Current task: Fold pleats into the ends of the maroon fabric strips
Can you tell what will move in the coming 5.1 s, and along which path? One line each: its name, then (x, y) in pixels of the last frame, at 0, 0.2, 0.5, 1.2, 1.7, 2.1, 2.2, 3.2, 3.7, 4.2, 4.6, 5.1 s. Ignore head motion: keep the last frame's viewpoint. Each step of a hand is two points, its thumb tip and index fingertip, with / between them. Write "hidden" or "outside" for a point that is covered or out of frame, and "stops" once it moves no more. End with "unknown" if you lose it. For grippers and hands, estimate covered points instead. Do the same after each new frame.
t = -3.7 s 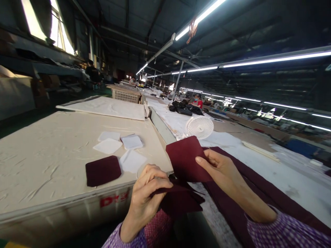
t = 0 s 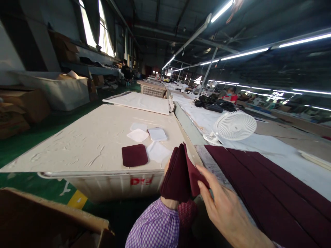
stack of maroon fabric pieces: (181, 176) (188, 173) (204, 176) (218, 170) (212, 175) (211, 171) (222, 175) (226, 189) (217, 188) (214, 189) (226, 197) (223, 183)
right hand: (202, 183)/(195, 167) (205, 186)/(200, 168) (212, 179)/(215, 160) (239, 169)/(239, 155) (219, 176)/(217, 154) (229, 171)/(218, 160) (234, 169)/(221, 163) (228, 182)/(219, 181) (227, 178)/(219, 174) (220, 179)/(215, 179) (223, 172)/(217, 169) (235, 174)/(231, 175)

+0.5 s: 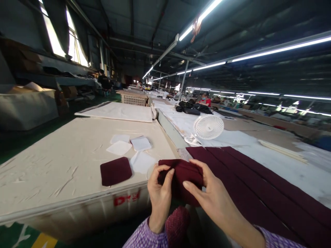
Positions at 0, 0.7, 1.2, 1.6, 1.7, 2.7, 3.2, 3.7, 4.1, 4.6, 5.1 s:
stack of maroon fabric pieces: (181, 179) (192, 170) (188, 176) (187, 172) (195, 174) (201, 187) (192, 188) (190, 190) (201, 195) (197, 182) (197, 187)
left hand: (172, 169)/(170, 169) (181, 176)/(178, 164) (184, 174)/(180, 165) (173, 168)/(171, 158) (175, 173)/(175, 161) (187, 172)/(191, 169) (194, 179)/(197, 174) (188, 177)/(192, 171) (184, 173)/(189, 168) (185, 176)/(186, 170) (186, 177)/(187, 172)
right hand: (187, 180)/(189, 161) (206, 166)/(206, 154) (193, 176)/(191, 155) (198, 170)/(191, 161) (202, 167)/(194, 164) (201, 180)/(194, 181) (199, 177)/(193, 174) (194, 179)/(190, 180) (196, 172)/(192, 170) (205, 171)/(204, 173) (204, 177)/(200, 171)

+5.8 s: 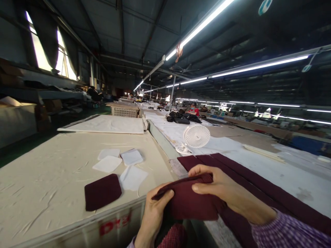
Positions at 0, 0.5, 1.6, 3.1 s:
stack of maroon fabric pieces: (189, 198) (178, 191) (193, 196) (193, 205)
left hand: (175, 189)/(175, 184) (174, 189)/(175, 185) (171, 202)/(178, 185) (180, 193)/(182, 188)
right hand: (191, 186)/(186, 180) (193, 184)/(186, 183) (203, 185)/(197, 167) (187, 192)/(182, 189)

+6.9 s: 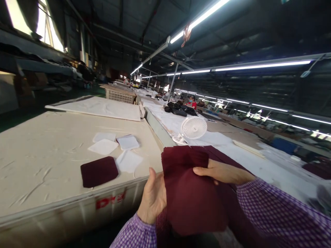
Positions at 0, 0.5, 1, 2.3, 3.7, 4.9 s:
stack of maroon fabric pieces: (192, 189) (185, 184) (191, 187) (189, 184) (189, 181) (192, 183)
left hand: (157, 167)/(173, 168) (175, 172)/(178, 169) (180, 175)/(184, 170) (182, 174)/(185, 172) (183, 179)/(183, 172) (185, 180)/(186, 174)
right hand: (191, 170)/(196, 179) (203, 160)/(204, 162) (197, 177)/(194, 168) (199, 181)/(203, 178) (201, 172)/(201, 161) (201, 176)/(200, 165)

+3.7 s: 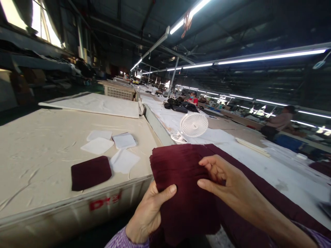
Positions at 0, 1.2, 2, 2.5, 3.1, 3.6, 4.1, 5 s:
left hand: (178, 187)/(178, 178) (180, 189)/(181, 181) (162, 168)/(181, 170) (179, 187)/(178, 178) (177, 185)/(176, 177) (180, 187)/(179, 176) (181, 188)/(179, 176) (183, 191)/(185, 177)
right hand: (199, 179)/(199, 165) (199, 185)/(199, 169) (199, 176)/(199, 180) (197, 175)/(196, 176) (196, 183)/(197, 184) unknown

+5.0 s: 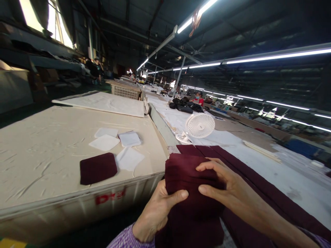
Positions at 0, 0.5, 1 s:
stack of maroon fabric pieces: (193, 197) (191, 195) (181, 189)
left hand: (190, 192)/(191, 178) (185, 188)/(184, 176) (174, 179)/(172, 171)

